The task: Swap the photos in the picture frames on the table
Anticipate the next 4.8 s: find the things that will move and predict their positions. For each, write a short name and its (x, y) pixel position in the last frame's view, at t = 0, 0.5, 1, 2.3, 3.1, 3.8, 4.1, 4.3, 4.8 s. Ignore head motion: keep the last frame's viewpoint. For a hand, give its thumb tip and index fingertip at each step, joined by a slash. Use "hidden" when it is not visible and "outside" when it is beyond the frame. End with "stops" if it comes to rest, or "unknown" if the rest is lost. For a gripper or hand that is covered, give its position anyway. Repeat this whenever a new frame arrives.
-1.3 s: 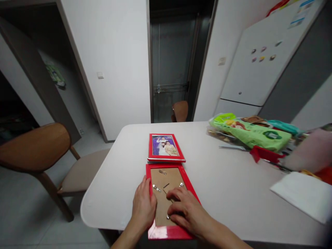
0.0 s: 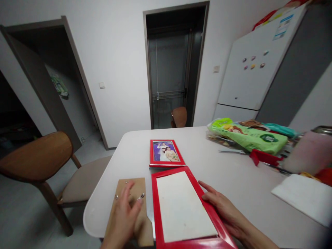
red picture frame: (183, 206) (189, 208) (194, 210) (182, 206) stops
brown frame backing board: (129, 209) (126, 208) (126, 208) (126, 208) (126, 208) (126, 208) (128, 208) (133, 205) (179, 203)
photo of couple in red dress and dark suit: (182, 205) (166, 192) (159, 209) (197, 207) (184, 204) (181, 207) (182, 206) (182, 206) hidden
left hand: (138, 199)/(134, 183) (168, 217)/(166, 189) (140, 228)/(138, 206) (187, 248)/(179, 212) outside/(187, 224) outside/(148, 217) (112, 240)/(120, 213) (128, 236)/(126, 214) (181, 241)/(176, 221)
right hand: (198, 194)/(196, 180) (200, 193)/(198, 177) (207, 193)/(205, 187) (201, 187)/(192, 179) (191, 190)/(190, 180) (187, 196)/(183, 187) (131, 242)/(131, 211) (148, 230)/(139, 205) (202, 225)/(190, 207)

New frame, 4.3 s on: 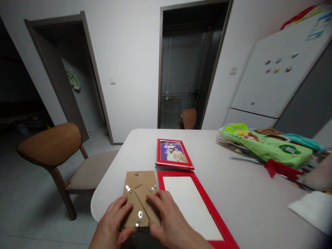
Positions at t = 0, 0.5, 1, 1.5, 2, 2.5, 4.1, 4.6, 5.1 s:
red picture frame: (190, 206) (190, 206) (189, 203) (184, 199) (183, 199) (182, 201) (195, 205) (257, 200) (246, 184)
brown frame backing board: (140, 199) (187, 203) (187, 203) (182, 198) (181, 199) (180, 199) (195, 205) hidden hidden
photo of couple in red dress and dark suit: (189, 205) hidden hidden hidden hidden hidden hidden (256, 200) (245, 183)
left hand: (133, 227)/(132, 207) (186, 241)/(181, 221) outside/(181, 225) (178, 247)/(174, 228) (180, 247)/(174, 228) outside/(174, 226) unknown
right hand: (154, 225)/(146, 199) (208, 229)/(197, 209) (201, 199)/(194, 195) (193, 235)/(180, 224) (182, 222)/(180, 226) (171, 192)/(167, 191) (217, 198)/(206, 197) (254, 191)/(253, 182) (254, 176)/(250, 172)

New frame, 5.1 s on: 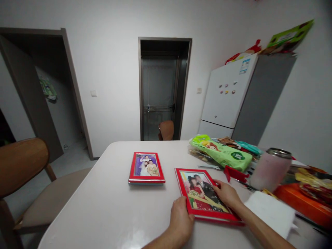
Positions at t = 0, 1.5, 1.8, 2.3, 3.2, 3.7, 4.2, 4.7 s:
red picture frame: (146, 167) (145, 233) (143, 232) (142, 232) (142, 230) (142, 230) (142, 237) (153, 227)
brown frame backing board: hidden (144, 230) (142, 228) (141, 232) (140, 229) (141, 228) (129, 216) (90, 231)
purple wedding photo: (146, 165) hidden hidden hidden hidden hidden hidden (153, 226)
right hand: (213, 184)/(211, 180) (162, 225)/(161, 203) (165, 224)/(160, 209) (149, 217)/(145, 211) (145, 224)/(137, 212) (145, 238)/(141, 221) (142, 217)/(141, 201) (167, 213)/(167, 197)

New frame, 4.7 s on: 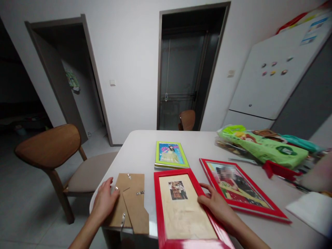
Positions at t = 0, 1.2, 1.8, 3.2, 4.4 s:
brown frame backing board: (129, 201) (125, 201) (125, 201) (125, 201) (165, 212)
purple wedding photo: (184, 206) (157, 203) (154, 179) (182, 200) (189, 201)
left hand: (122, 188)/(119, 180) (136, 219)/(137, 201) (151, 195)/(151, 180) (181, 227)/(187, 216) (158, 243)/(158, 215)
right hand: (201, 197)/(198, 183) (200, 195)/(199, 186) (172, 184)/(170, 178) (194, 189)/(192, 180) (183, 236)/(174, 216)

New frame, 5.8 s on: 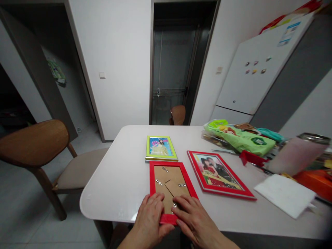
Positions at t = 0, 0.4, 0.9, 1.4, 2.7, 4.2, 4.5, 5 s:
red picture frame: (171, 190) (172, 190) (173, 192) (170, 190) (206, 176) (219, 171) stops
brown frame backing board: (171, 189) (171, 189) (172, 191) (169, 189) (200, 174) hidden hidden hidden
lime green picture frame: (161, 147) (161, 147) (161, 147) (161, 147) (161, 147) (171, 162) (171, 192) (166, 192)
blue photo of woman in yellow dress: (160, 147) (160, 147) (160, 147) (160, 147) (160, 147) (168, 161) hidden hidden
left hand: (173, 229)/(166, 209) (172, 232)/(167, 205) (176, 234)/(168, 207) (176, 226)/(172, 208) (212, 205)/(198, 196) (169, 174)/(167, 165) (152, 174)/(148, 164) (149, 192)/(143, 174)
right hand: (178, 222)/(170, 212) (166, 189)/(160, 184) (166, 171)/(165, 171) (166, 165)/(168, 164) unknown

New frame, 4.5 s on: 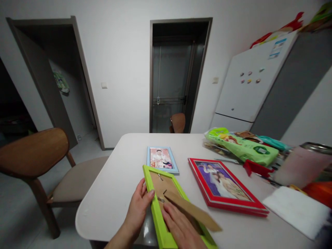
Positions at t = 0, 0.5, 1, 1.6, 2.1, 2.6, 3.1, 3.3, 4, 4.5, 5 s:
lime green picture frame: (174, 207) (168, 207) (169, 206) (168, 206) (168, 206) (168, 204) (169, 204) (170, 206) (174, 202) (175, 203) (173, 208)
brown frame backing board: (173, 202) (166, 204) (166, 203) (165, 202) (166, 204) (165, 201) (166, 200) (159, 196) (125, 204) (115, 205) (115, 205)
blue photo of woman in yellow dress: hidden hidden hidden hidden hidden hidden hidden hidden (173, 199) (145, 194) (144, 203)
left hand: (153, 187)/(149, 176) (149, 207)/(143, 187) (150, 208)/(145, 187) (150, 209)/(146, 188) (150, 207)/(146, 186) (150, 205)/(146, 185) (155, 198)/(150, 186) (151, 190)/(152, 189) (136, 201)/(131, 183) (135, 203)/(134, 183) (126, 215)/(127, 197)
right hand: (174, 235)/(163, 212) (170, 226)/(161, 208) (176, 195)/(171, 193) (162, 181)/(160, 182) (161, 182)/(156, 181) (172, 220)/(168, 222) (174, 204)/(167, 195) (169, 200)/(164, 191) (187, 191)/(188, 175) (188, 191)/(188, 178) (179, 195)/(177, 185)

